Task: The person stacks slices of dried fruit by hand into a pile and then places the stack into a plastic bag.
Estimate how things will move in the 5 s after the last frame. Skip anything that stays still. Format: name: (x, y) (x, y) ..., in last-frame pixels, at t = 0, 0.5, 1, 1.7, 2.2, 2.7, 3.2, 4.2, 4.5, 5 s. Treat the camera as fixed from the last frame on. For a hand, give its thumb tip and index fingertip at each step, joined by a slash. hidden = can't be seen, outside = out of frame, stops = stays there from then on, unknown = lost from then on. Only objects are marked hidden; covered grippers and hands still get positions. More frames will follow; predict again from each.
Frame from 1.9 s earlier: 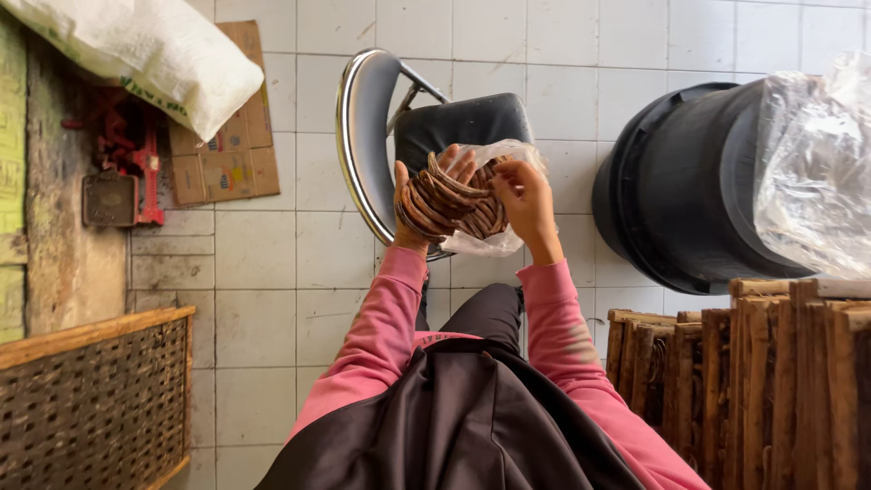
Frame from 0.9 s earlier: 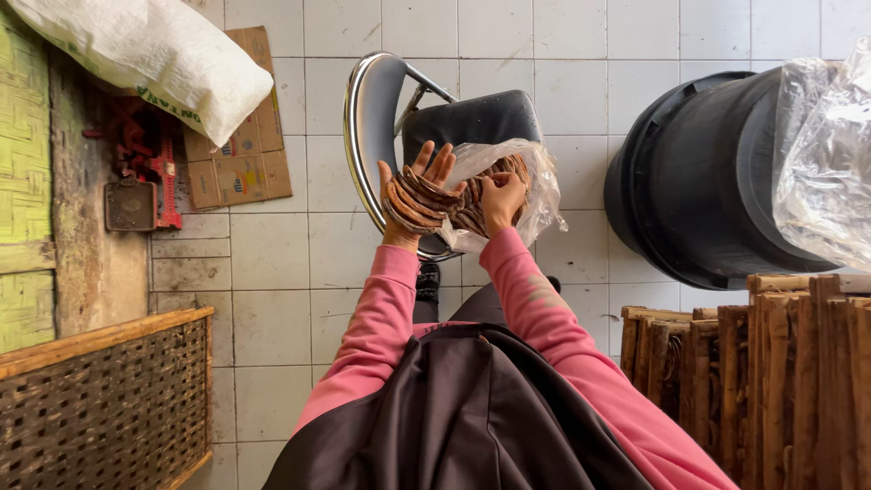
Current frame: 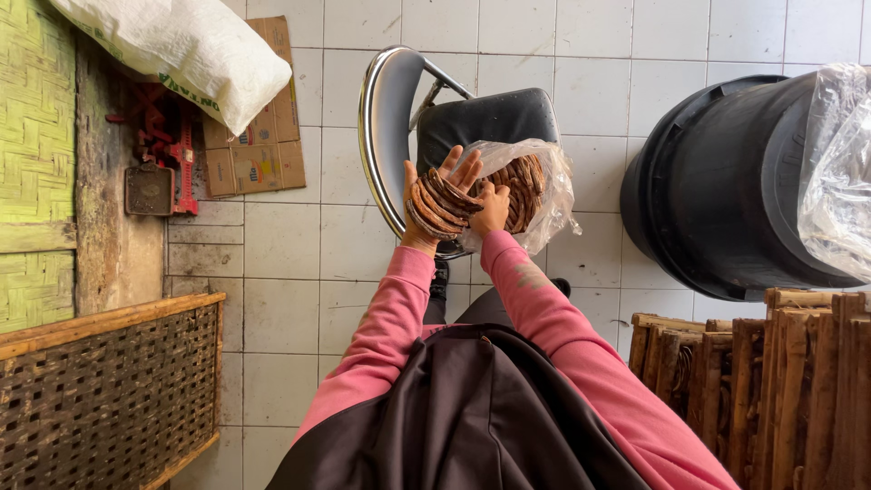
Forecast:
left hand: (402, 162)/(458, 146) (417, 163)/(475, 164) (397, 161)/(462, 157) (405, 157)/(461, 151) (393, 156)/(454, 147) (400, 153)/(458, 141) (426, 153)/(478, 156) (387, 155)/(443, 132) (389, 152)/(444, 131) (416, 143)/(481, 142)
right hand: (468, 207)/(482, 184) (484, 184)/(480, 167) (508, 171)/(512, 163) (505, 209)/(514, 210) (473, 194)/(473, 197) (484, 186)/(489, 190) (462, 187)/(461, 167) (483, 186)/(489, 184) (474, 191)/(483, 185) (484, 167)/(466, 144)

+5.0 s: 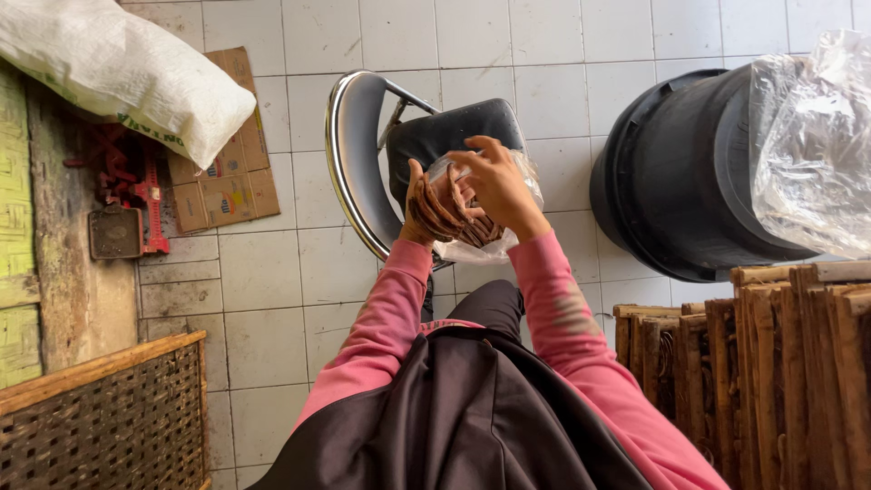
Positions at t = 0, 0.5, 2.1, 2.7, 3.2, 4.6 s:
stack of dried banana slices: (435, 207) (440, 194) (462, 205) (432, 197) (433, 200) (439, 167)
left hand: (409, 160)/(470, 158) (408, 151)/(464, 131) (456, 153)/(510, 163) (392, 156)/(448, 134) (394, 156)/(447, 138) (466, 168)/(464, 161)
right hand: (473, 180)/(455, 159) (544, 208)/(545, 200) (476, 174)/(467, 152) (510, 198)/(508, 190) (491, 199)/(496, 196) (502, 186)/(507, 180)

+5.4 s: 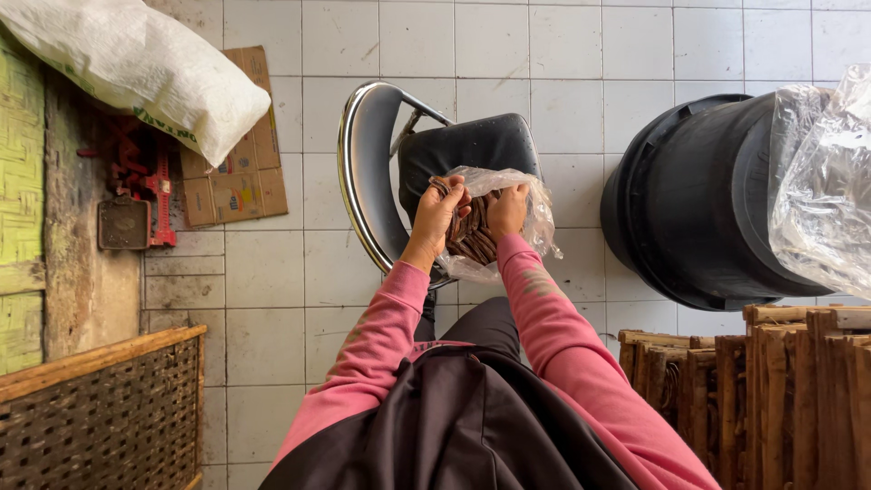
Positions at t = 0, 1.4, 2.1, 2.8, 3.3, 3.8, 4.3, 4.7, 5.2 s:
stack of dried banana slices: (441, 186) (459, 249) (459, 249) hidden hidden hidden hidden hidden hidden
left hand: (460, 186)/(463, 182) (441, 244)/(428, 219) (587, 375)/(617, 365) unknown
right hand: (492, 197)/(503, 183) (491, 197)/(500, 190) (529, 453)/(527, 403) unknown

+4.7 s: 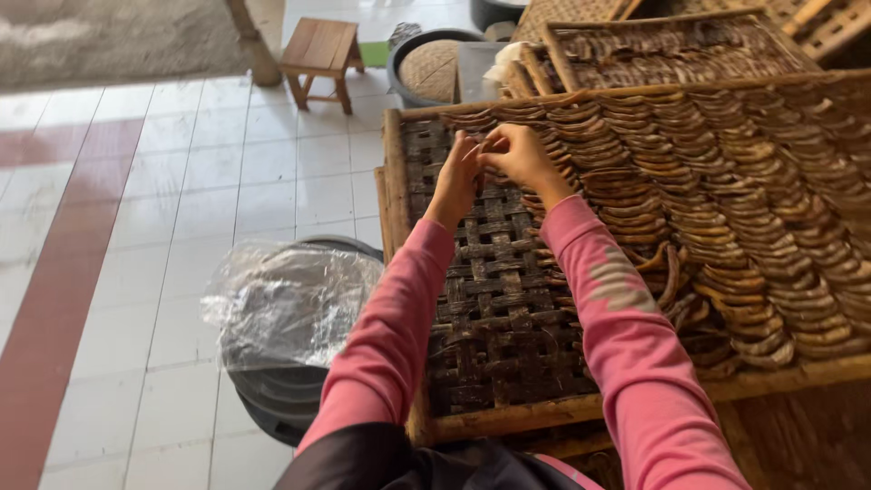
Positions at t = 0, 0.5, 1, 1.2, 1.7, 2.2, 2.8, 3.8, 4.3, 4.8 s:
left hand: (457, 136)/(480, 138) (413, 178)/(466, 154) (400, 189)/(449, 156) (400, 184)/(451, 149) (406, 181)/(456, 153) (405, 182)/(454, 150) (403, 188)/(446, 155) (404, 184)/(450, 153) (400, 186)/(450, 148) (399, 185)/(447, 145)
right hand: (483, 156)/(488, 144) (452, 188)/(451, 182) (444, 205)/(442, 193) (444, 207)/(449, 195) (460, 176)/(455, 183) (465, 164)/(460, 167) (446, 202)/(448, 191) (451, 212)/(447, 198) (447, 212)/(441, 201) (446, 200)/(447, 191)

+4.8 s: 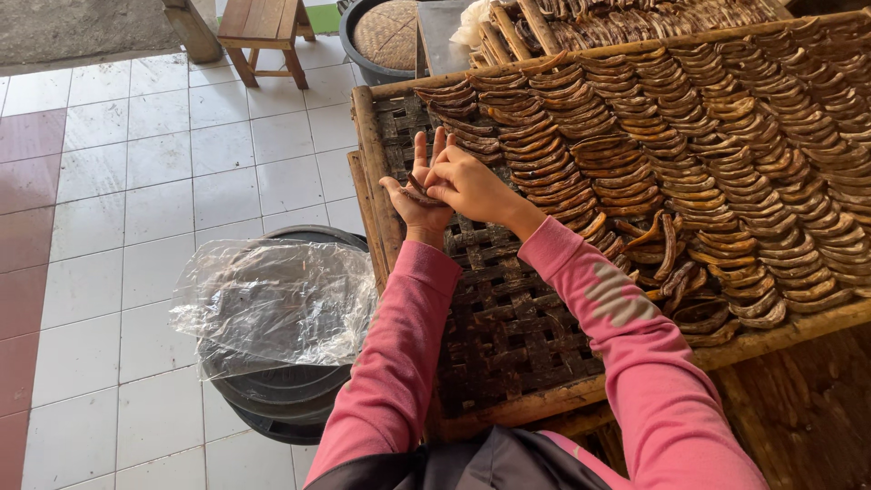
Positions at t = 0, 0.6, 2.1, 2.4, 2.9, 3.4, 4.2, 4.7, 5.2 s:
right hand: (430, 190)/(430, 180) (475, 165)/(476, 154) (428, 193)/(424, 182) (431, 188)/(428, 176) (445, 156)/(442, 150) (470, 159)/(473, 149) (462, 174)/(457, 164) (436, 182)/(430, 170) (428, 183)/(423, 168)

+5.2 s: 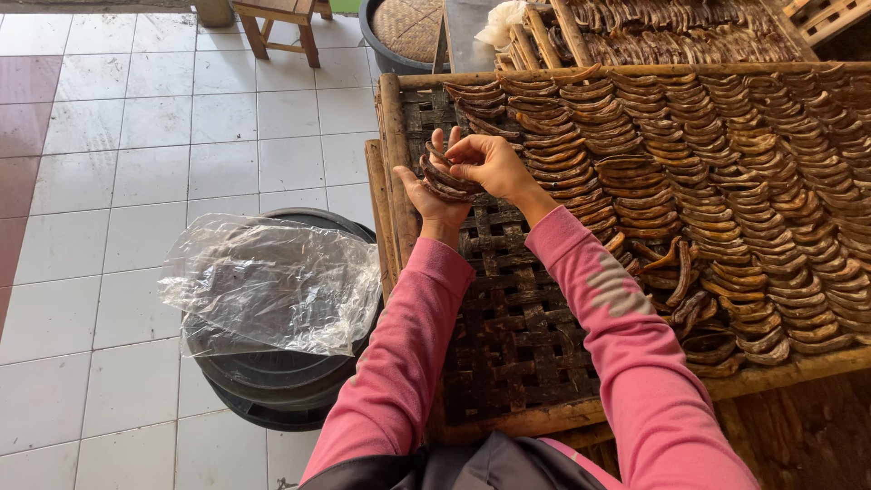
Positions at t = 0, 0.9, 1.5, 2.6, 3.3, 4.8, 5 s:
right hand: (450, 173)/(447, 157) (490, 153)/(493, 141) (474, 144)/(473, 128) (492, 140)/(492, 133) (467, 146)/(465, 136) (454, 152)/(450, 135) (452, 154)/(449, 143)

